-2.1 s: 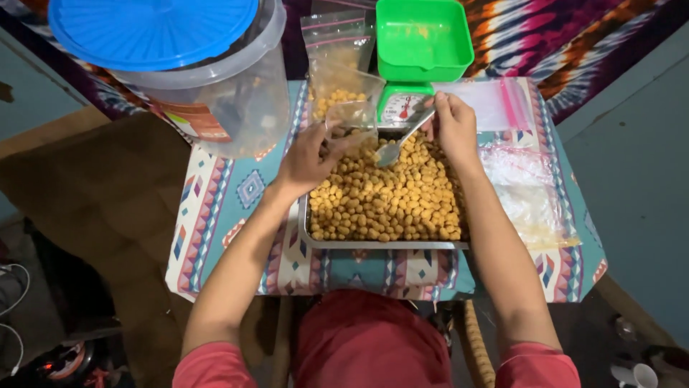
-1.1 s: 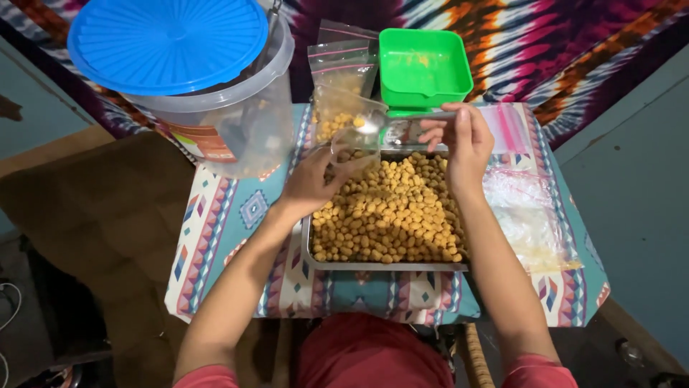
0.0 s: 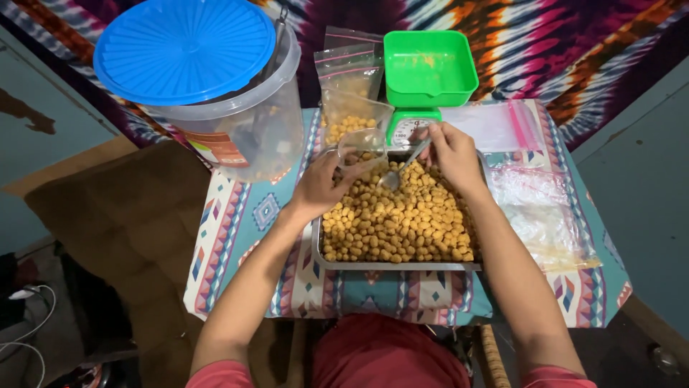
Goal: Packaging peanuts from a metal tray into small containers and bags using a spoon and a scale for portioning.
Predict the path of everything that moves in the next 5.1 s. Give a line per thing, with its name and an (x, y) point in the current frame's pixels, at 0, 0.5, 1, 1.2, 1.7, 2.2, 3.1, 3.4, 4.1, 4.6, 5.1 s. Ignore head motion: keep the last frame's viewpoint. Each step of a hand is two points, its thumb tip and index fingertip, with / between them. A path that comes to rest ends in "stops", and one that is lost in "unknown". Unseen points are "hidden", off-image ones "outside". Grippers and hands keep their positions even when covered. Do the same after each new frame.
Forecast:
metal spoon: (408, 162) (418, 155) (421, 155) (423, 151) (435, 144) (424, 132) (423, 154) (414, 161) (414, 161) (418, 156) (420, 160)
right hand: (433, 124)/(420, 138) (450, 116)/(436, 128) (457, 112)/(442, 123) (460, 110)/(445, 120) (488, 103)/(466, 111) (487, 107)/(464, 108) (474, 111)/(454, 120) (441, 121)/(428, 133) (442, 120)/(427, 132) (452, 116)/(436, 127) (453, 113)/(438, 129)

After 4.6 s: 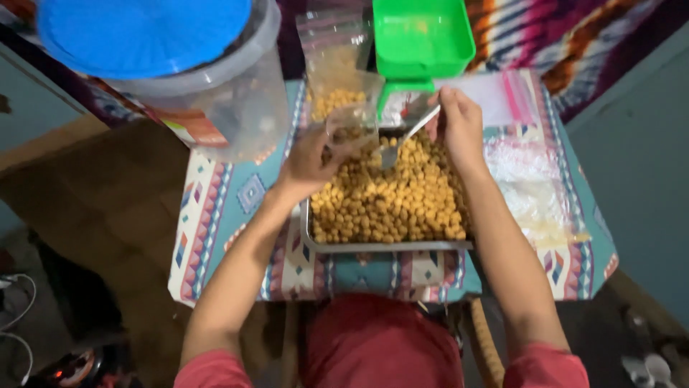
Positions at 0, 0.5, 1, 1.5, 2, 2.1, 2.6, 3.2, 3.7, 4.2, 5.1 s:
metal spoon: (409, 135) (412, 138) (408, 134) (417, 127) (408, 94) (423, 90) (407, 139) (388, 153) (407, 138) (409, 133) (439, 86)
right hand: (445, 91)/(429, 102) (447, 87)/(431, 105) (448, 86)/(430, 102) (469, 82)/(447, 91) (478, 90)/(453, 80) (491, 89)/(465, 79) (439, 92)/(423, 107) (411, 109)/(401, 124) (443, 94)/(428, 107) (455, 88)/(441, 100) (499, 83)/(480, 79)

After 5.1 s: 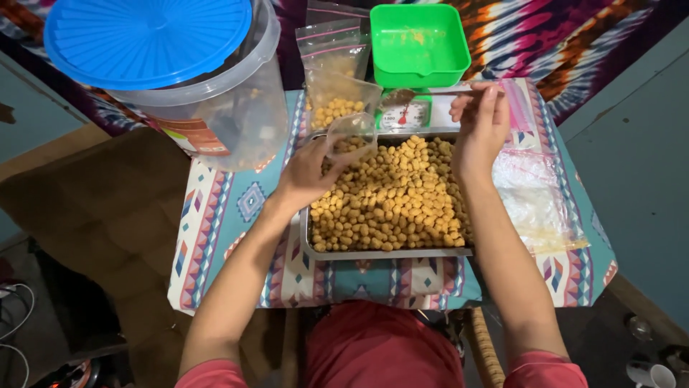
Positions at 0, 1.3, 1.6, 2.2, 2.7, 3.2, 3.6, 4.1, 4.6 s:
metal spoon: (436, 93) (398, 147) (398, 144) (398, 151) (386, 157) (394, 148) (398, 150) (412, 113) (441, 100)
right hand: (495, 90)/(477, 86) (424, 108)/(416, 124) (424, 106)/(417, 118) (423, 108)/(413, 119) (407, 120)/(401, 132) (419, 110)/(408, 119) (429, 106)/(419, 115) (453, 64)/(443, 79) (496, 81)/(478, 79)

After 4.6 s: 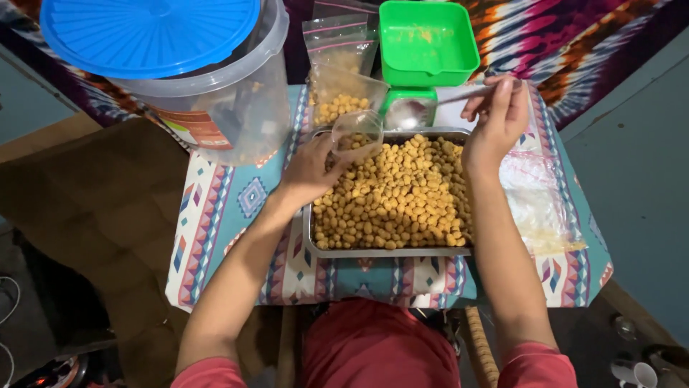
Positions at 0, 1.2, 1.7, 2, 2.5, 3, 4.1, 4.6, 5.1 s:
metal spoon: (450, 99) (409, 137) (412, 135) (414, 132) (417, 134) (423, 129) (436, 118) (440, 127) (428, 128)
left hand: (352, 161)/(348, 134) (352, 159)/(349, 135) (351, 160)/(349, 134) (352, 160)/(350, 134) (353, 160)/(351, 135) (351, 159)/(351, 134) (347, 152)/(332, 119) (314, 131)/(316, 114) (319, 134)/(306, 156)
right hand: (507, 82)/(488, 79) (426, 100)/(421, 115) (437, 95)/(428, 106) (444, 92)/(433, 102) (444, 91)/(434, 102) (459, 84)/(445, 94) (479, 82)/(464, 93) (471, 86)/(456, 100) (456, 88)/(442, 100)

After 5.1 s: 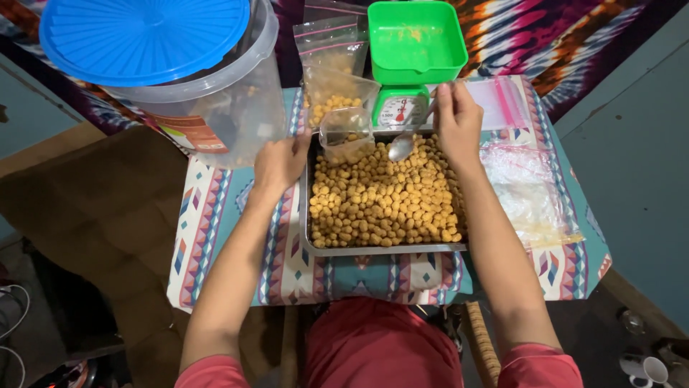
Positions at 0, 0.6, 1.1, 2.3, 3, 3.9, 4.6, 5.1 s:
metal spoon: (419, 125) (391, 145) (391, 148) (399, 123) (431, 122) (400, 146) (398, 149) (401, 144)
right hand: (444, 85)/(432, 97) (410, 106)/(404, 118) (410, 105)/(402, 120) (437, 82)/(424, 90) (476, 81)/(453, 92) (416, 99)/(406, 116) (409, 106)/(400, 126) (422, 97)/(409, 114)

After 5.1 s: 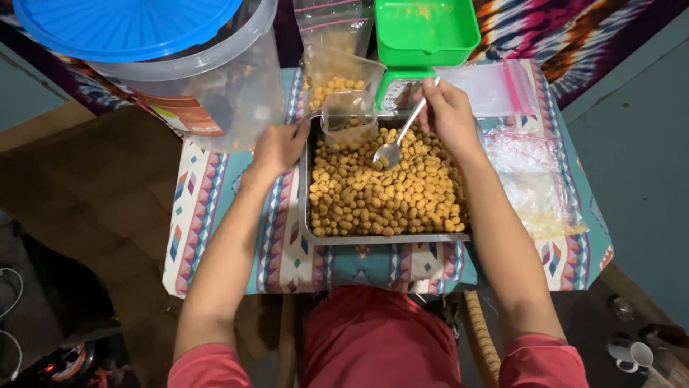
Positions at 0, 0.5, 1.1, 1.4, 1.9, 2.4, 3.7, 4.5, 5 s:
metal spoon: (405, 128) (409, 117) (419, 71) (428, 113) (429, 123) (408, 131) (401, 109) (432, 101) (403, 130)
left hand: (310, 124)/(302, 147) (308, 119)/(291, 151) (307, 118)/(289, 152) (308, 119)/(290, 152) (308, 119)/(294, 153) (308, 119)/(292, 152) (307, 119)/(291, 154) (307, 119)/(290, 152) (311, 122)/(303, 146)
right hand: (428, 79)/(414, 96) (443, 67)/(428, 85) (470, 67)/(454, 69) (476, 64)/(455, 81) (451, 68)/(438, 92) (426, 80)/(417, 99) (444, 70)/(428, 87) (486, 58)/(462, 73) (412, 87)/(404, 104)

